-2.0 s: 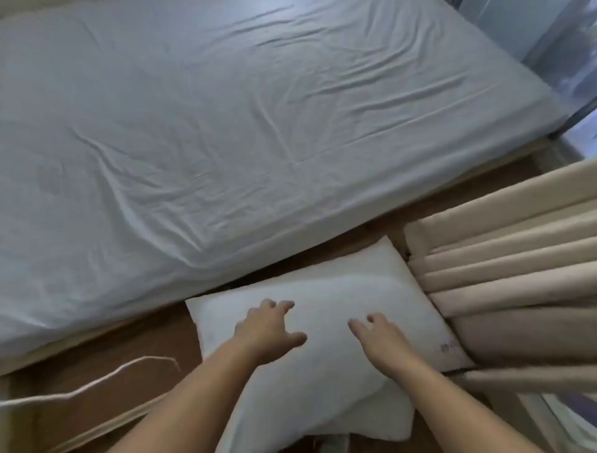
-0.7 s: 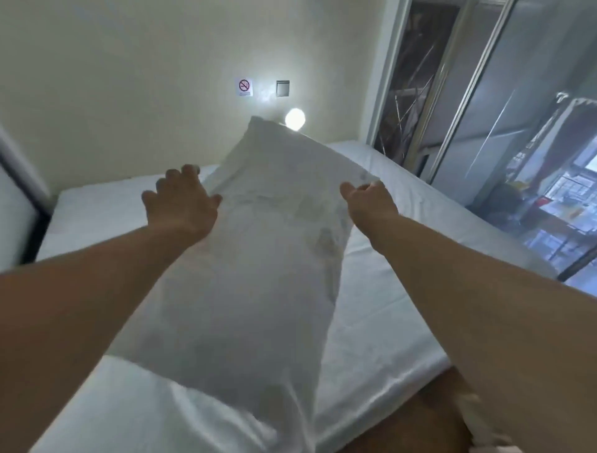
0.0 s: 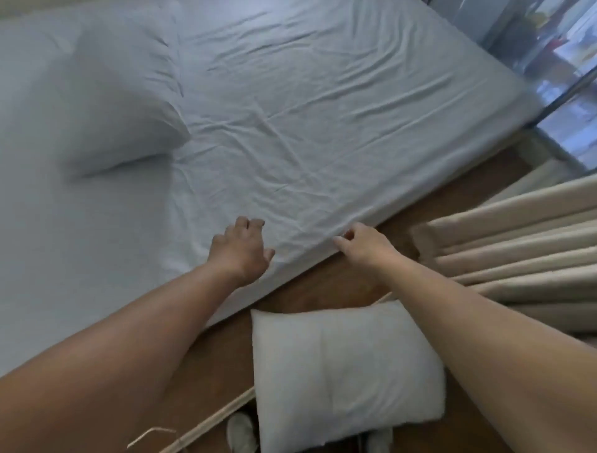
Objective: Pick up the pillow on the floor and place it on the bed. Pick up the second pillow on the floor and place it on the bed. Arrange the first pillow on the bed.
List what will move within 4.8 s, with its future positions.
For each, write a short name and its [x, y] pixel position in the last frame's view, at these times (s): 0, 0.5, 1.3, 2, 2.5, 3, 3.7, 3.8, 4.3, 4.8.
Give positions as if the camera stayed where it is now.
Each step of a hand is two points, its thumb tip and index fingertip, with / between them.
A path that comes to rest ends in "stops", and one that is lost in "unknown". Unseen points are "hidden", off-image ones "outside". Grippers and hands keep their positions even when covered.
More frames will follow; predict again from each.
white pillow with gold lettering: [121, 101] [121, 101] [121, 101] [121, 101] [120, 91] [148, 100] [16, 37] [11, 57] [16, 91] [21, 94]
white pillow with gold lettering: [343, 374] [343, 374] [304, 227] [244, 100] [244, 100] [244, 100] hidden hidden hidden hidden
left hand: [274, 245]/[260, 218] [340, 373]/[342, 320] [259, 208]/[245, 189] [80, 124]/[65, 116] [85, 78]/[68, 73] [120, 100]/[110, 99] outside outside outside outside
right hand: [331, 236]/[342, 241] [375, 379]/[373, 326] [310, 175]/[305, 165] [134, 113]/[140, 96] [101, 61]/[134, 47] [129, 85]/[149, 67] outside outside [5, 62]/[49, 70] [23, 65]/[54, 57]

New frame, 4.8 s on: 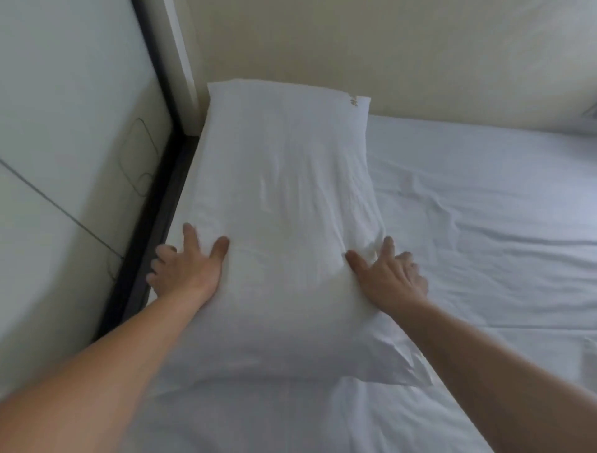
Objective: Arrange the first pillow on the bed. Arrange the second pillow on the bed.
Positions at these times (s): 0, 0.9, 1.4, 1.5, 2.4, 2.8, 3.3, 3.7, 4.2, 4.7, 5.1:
white pillow with gold lettering: [285, 238] [285, 220] stops
left hand: [223, 238]/[185, 225] outside outside outside outside outside outside outside outside outside outside
right hand: [351, 251]/[388, 240] outside outside outside outside outside outside outside outside outside outside

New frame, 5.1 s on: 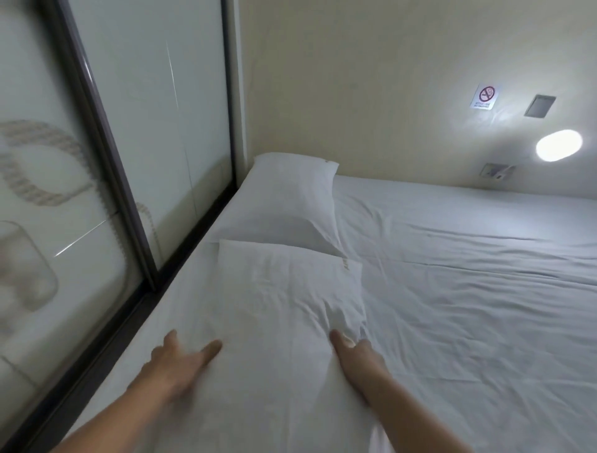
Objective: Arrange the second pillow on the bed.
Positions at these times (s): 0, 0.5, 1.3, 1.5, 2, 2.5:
white pillow with gold lettering: [280, 350] [211, 342] [185, 369] [124, 409] stops
left hand: [222, 344]/[173, 333] [168, 331]/[151, 333] [200, 380]/[198, 349] [195, 369]/[190, 333] [180, 408]/[170, 360] [69, 435]/[59, 404]
right hand: [337, 330]/[356, 343] [296, 325]/[325, 329] [279, 346]/[297, 322] [231, 361]/[249, 320] [215, 391]/[241, 340] [303, 405]/[321, 371]

